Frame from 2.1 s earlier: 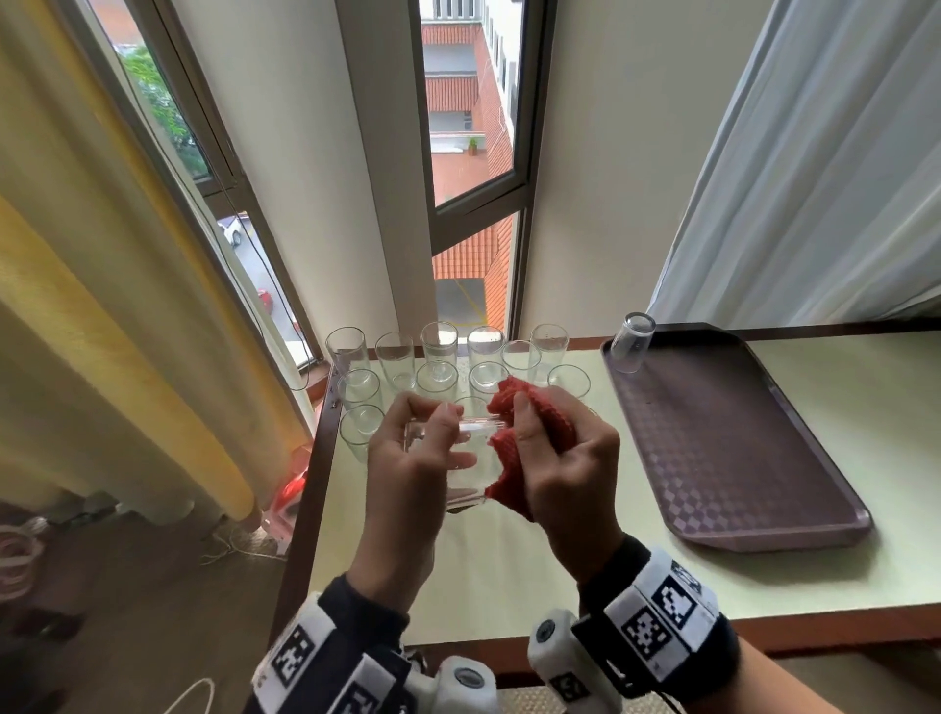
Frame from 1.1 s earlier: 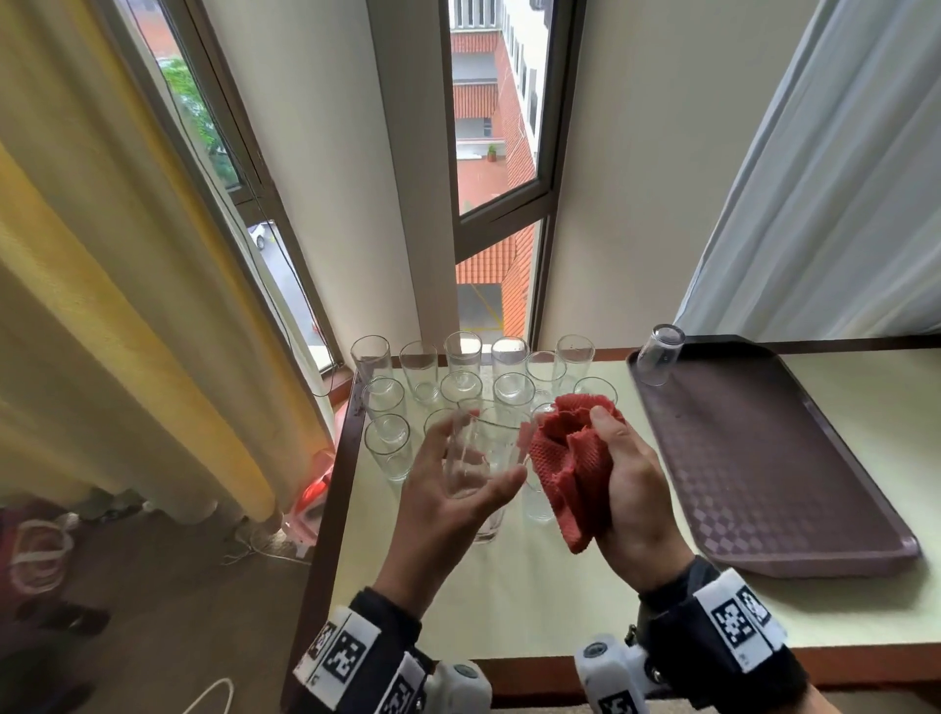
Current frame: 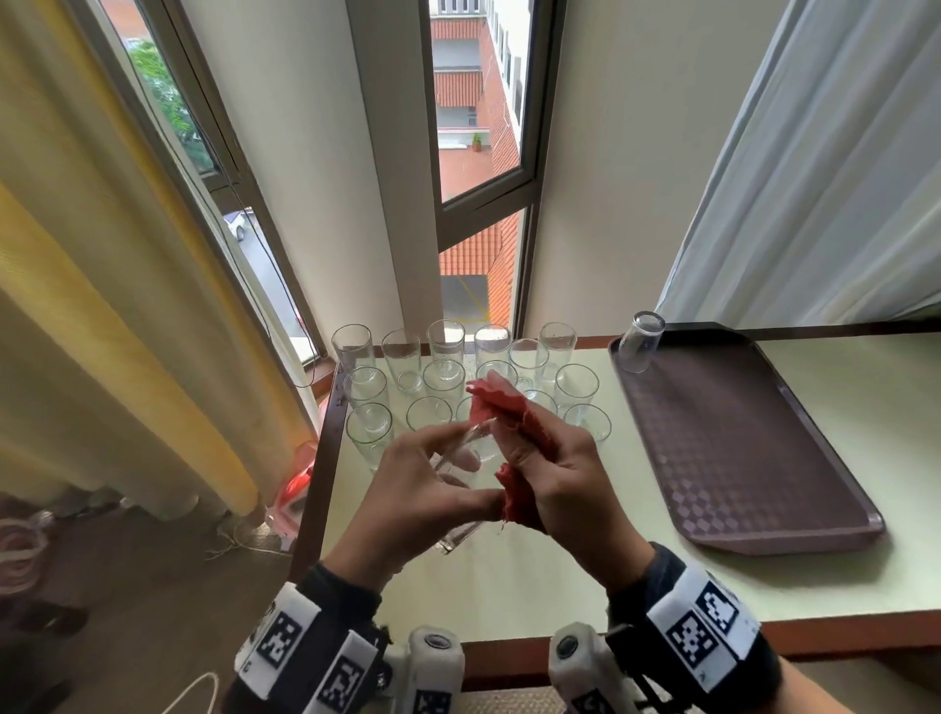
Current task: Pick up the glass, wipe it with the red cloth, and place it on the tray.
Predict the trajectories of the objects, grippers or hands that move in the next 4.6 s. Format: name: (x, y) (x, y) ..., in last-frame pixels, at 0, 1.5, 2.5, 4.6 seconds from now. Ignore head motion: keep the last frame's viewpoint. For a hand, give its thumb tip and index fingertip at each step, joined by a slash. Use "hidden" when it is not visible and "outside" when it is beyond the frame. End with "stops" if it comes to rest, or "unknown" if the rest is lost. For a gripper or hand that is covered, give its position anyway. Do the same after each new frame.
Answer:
clear drinking glass: (473, 483) (474, 461) (441, 531) hidden
red cloth: (512, 446) (524, 430) (592, 551) (564, 581)
left hand: (520, 505)/(501, 425) (525, 464)/(510, 415) (472, 543)/(453, 468) unknown
right hand: (497, 430)/(484, 381) (502, 401)/(488, 356) (587, 531)/(564, 512) unknown

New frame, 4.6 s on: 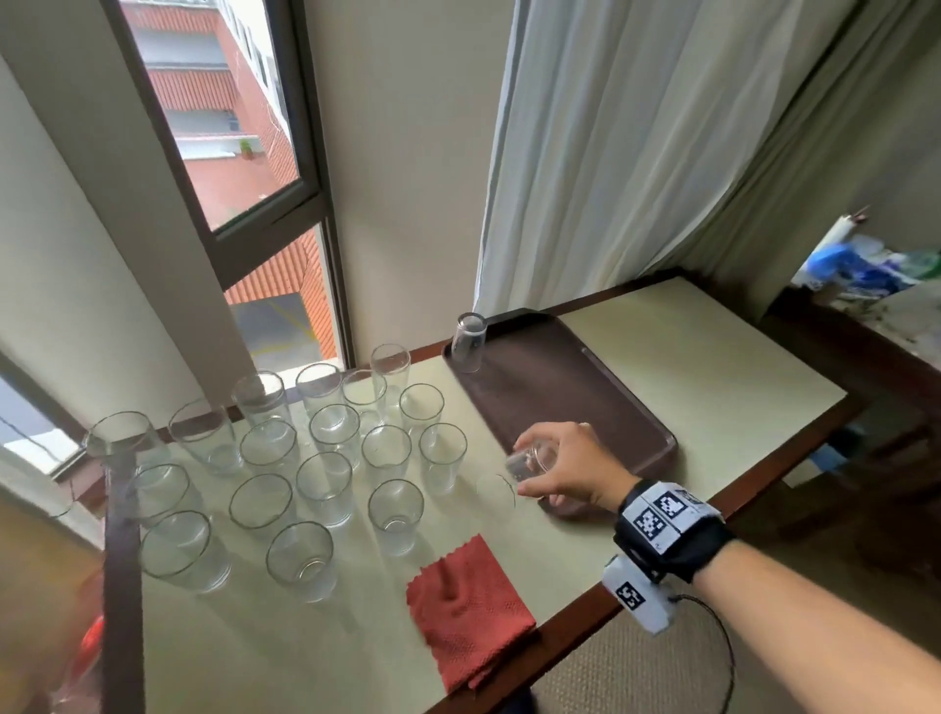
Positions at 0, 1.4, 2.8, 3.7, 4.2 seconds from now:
clear drinking glass: (303, 561) (303, 561) (303, 561) (308, 561) (310, 605)

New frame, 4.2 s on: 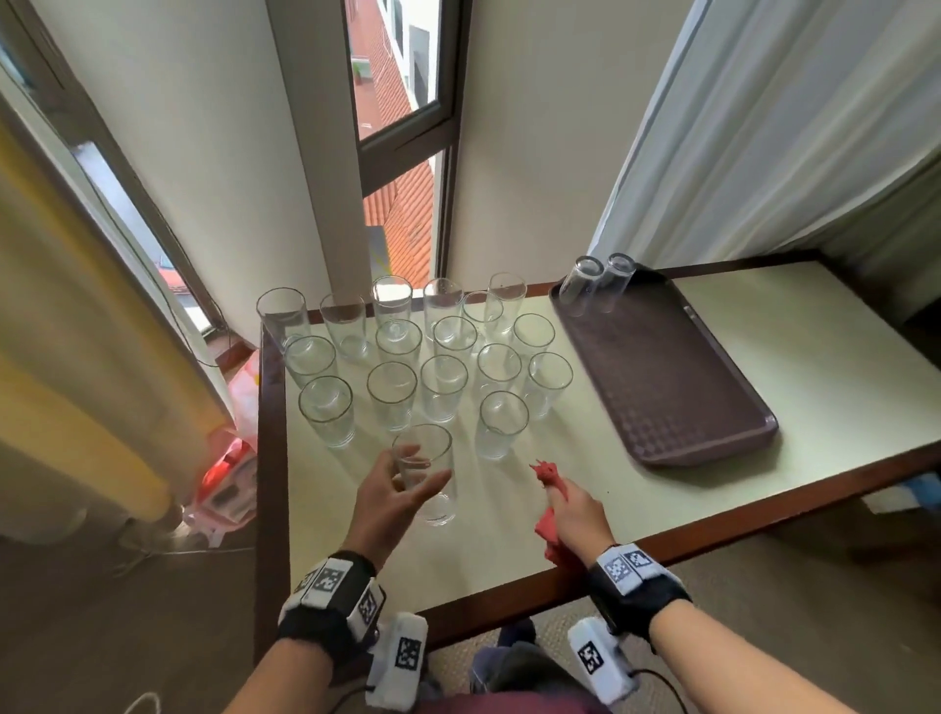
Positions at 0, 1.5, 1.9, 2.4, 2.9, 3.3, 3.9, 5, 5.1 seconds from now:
clear drinking glass: (428, 474) (416, 396) (421, 400) (421, 395) (433, 393) (480, 385) (505, 374) (499, 396) (506, 399)
red cloth: (553, 515) (429, 428) (437, 444) (442, 430) (453, 409) (506, 369) (529, 381) (524, 396) (529, 385)
left hand: (446, 476)/(424, 451) (406, 339)/(407, 341) (399, 342)/(421, 340) (405, 343)/(413, 334) (436, 336)/(418, 325) (494, 322)/(469, 310) (527, 308)/(479, 298) (515, 327)/(469, 320) (529, 332)/(478, 321)
right hand: (551, 485)/(542, 486) (423, 384)/(444, 312) (428, 401)/(452, 321) (432, 382)/(458, 307) (452, 359)/(463, 297) (510, 307)/(512, 256) (537, 326)/(533, 270) (536, 344)/(534, 289) (547, 323)/(529, 282)

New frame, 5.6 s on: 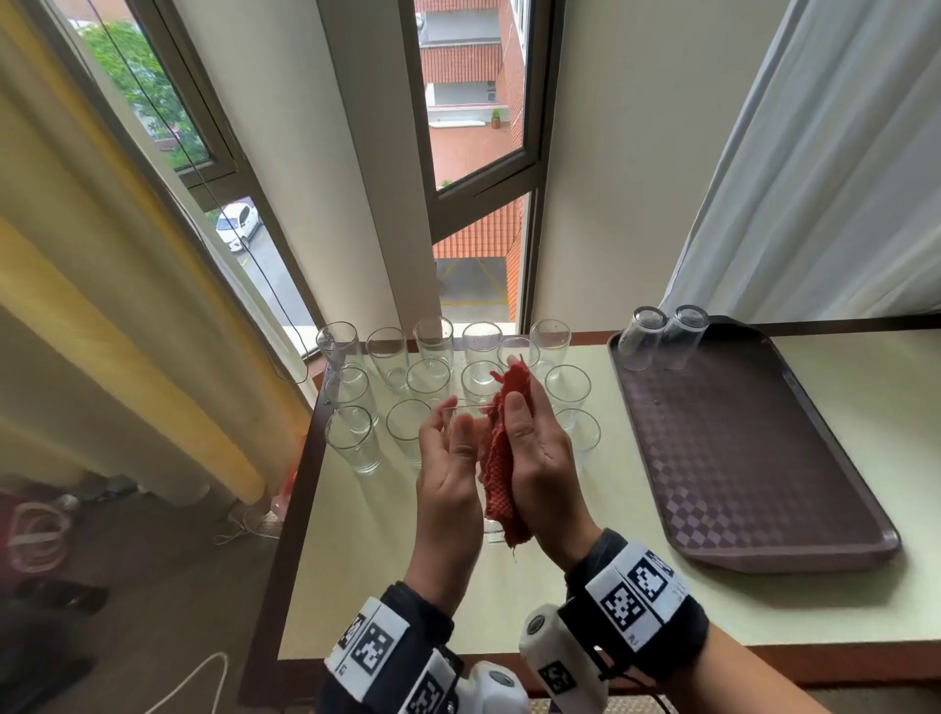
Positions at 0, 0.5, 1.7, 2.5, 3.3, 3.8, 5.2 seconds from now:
clear drinking glass: (481, 468) (486, 464) (487, 444) (495, 424) (508, 495) (490, 500) (462, 466)
red cloth: (504, 453) (529, 509) (542, 462) (537, 478) (572, 466) (527, 483) (516, 472)
left hand: (466, 412)/(464, 395) (491, 423)/(433, 382) (506, 408)/(485, 413) (544, 456)/(484, 391) (550, 508)/(501, 445) (530, 512)/(500, 457) (507, 494)/(481, 432)
right hand: (512, 396)/(490, 376) (539, 426)/(487, 441) (540, 395)/(527, 415) (531, 408)/(512, 422) (591, 441)/(547, 405) (509, 446)/(490, 402) (483, 407)/(466, 402)

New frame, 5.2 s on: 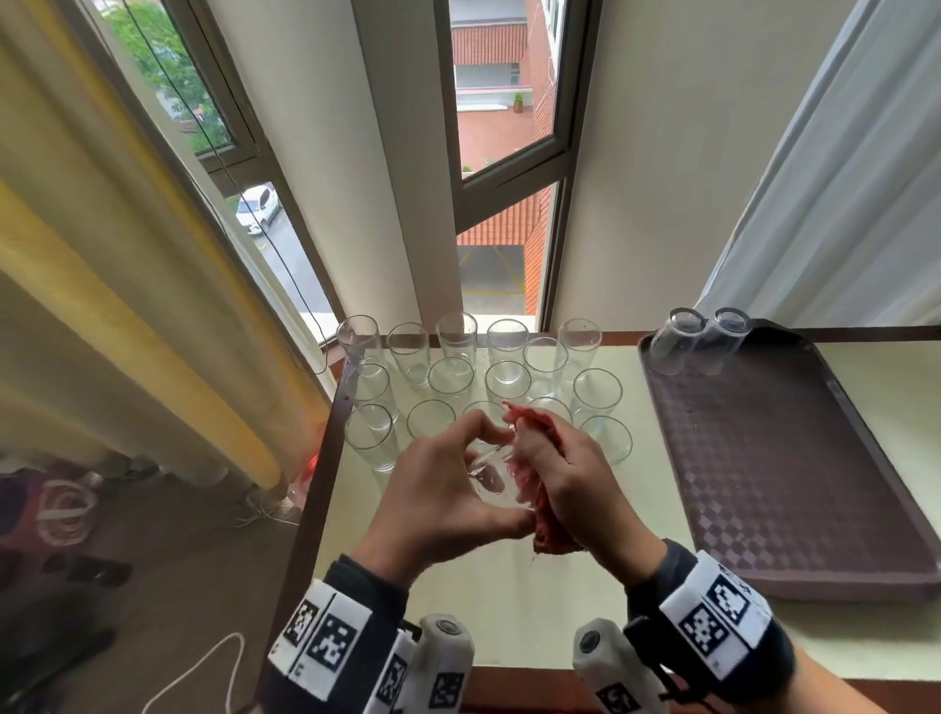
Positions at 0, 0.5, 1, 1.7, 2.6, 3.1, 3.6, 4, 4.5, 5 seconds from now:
clear drinking glass: (493, 486) (534, 505) (532, 484) (570, 490) hidden hidden hidden hidden (764, 338) (764, 338)
red cloth: (540, 478) (574, 472) (652, 535) (617, 555) (617, 527) (617, 527) (617, 527) (617, 527) (617, 527) (631, 535)
left hand: (542, 520)/(513, 449) (580, 518)/(538, 457) (577, 478)/(521, 429) (604, 517)/(573, 434) unknown
right hand: (517, 423)/(497, 415) (579, 457)/(547, 406) (669, 523)/(625, 495) (593, 539)/(598, 496) unknown

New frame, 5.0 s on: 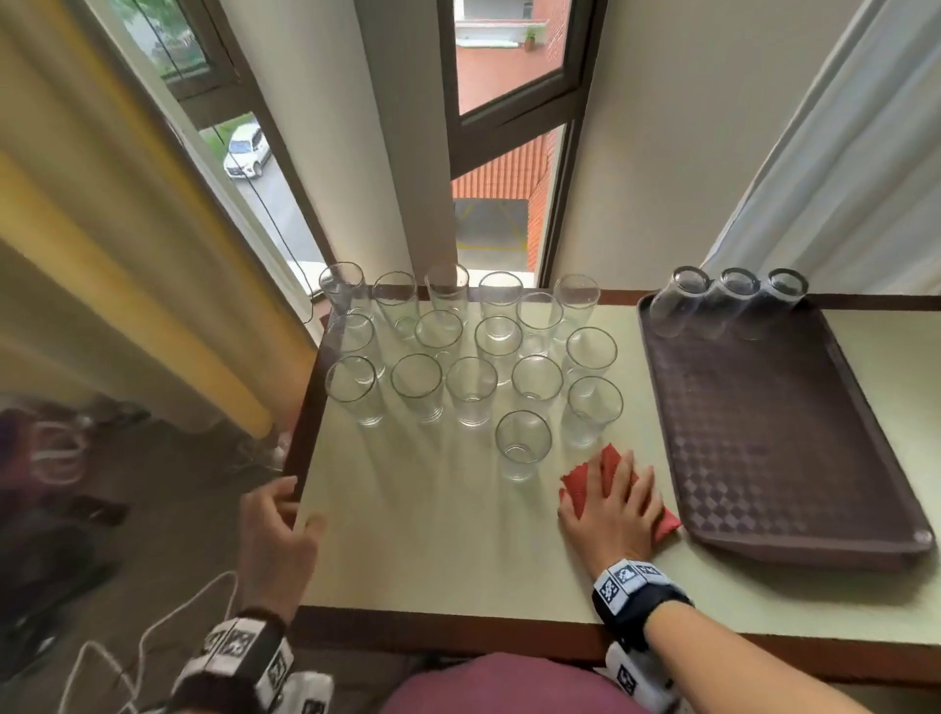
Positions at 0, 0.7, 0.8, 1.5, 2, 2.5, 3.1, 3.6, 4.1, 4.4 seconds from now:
clear drinking glass: (356, 389) (354, 391) (352, 395) (309, 318) (309, 360) (284, 352) (257, 341) (283, 344) (295, 346) (298, 342)
red cloth: (615, 495) (619, 500) (630, 502) (414, 352) (355, 346) (340, 353) (341, 342) (353, 370) (356, 367) (371, 342)
left hand: (319, 512)/(295, 483) (381, 407)/(351, 381) (375, 405)/(348, 382) (314, 312)/(336, 272) (315, 331)/(344, 317) (287, 312)/(293, 289) (269, 304)/(256, 261) (281, 301)/(296, 272) (286, 311)/(299, 276) (309, 312)/(310, 269)
right hand: (558, 503)/(587, 473) (612, 461)/(620, 461) (628, 464)/(614, 466) (391, 294)/(391, 294) (299, 287)/(326, 275) (301, 288)/(305, 252) (293, 280)/(295, 264) (307, 298)/(335, 278) (314, 299)/(328, 271) (337, 268)/(325, 292)

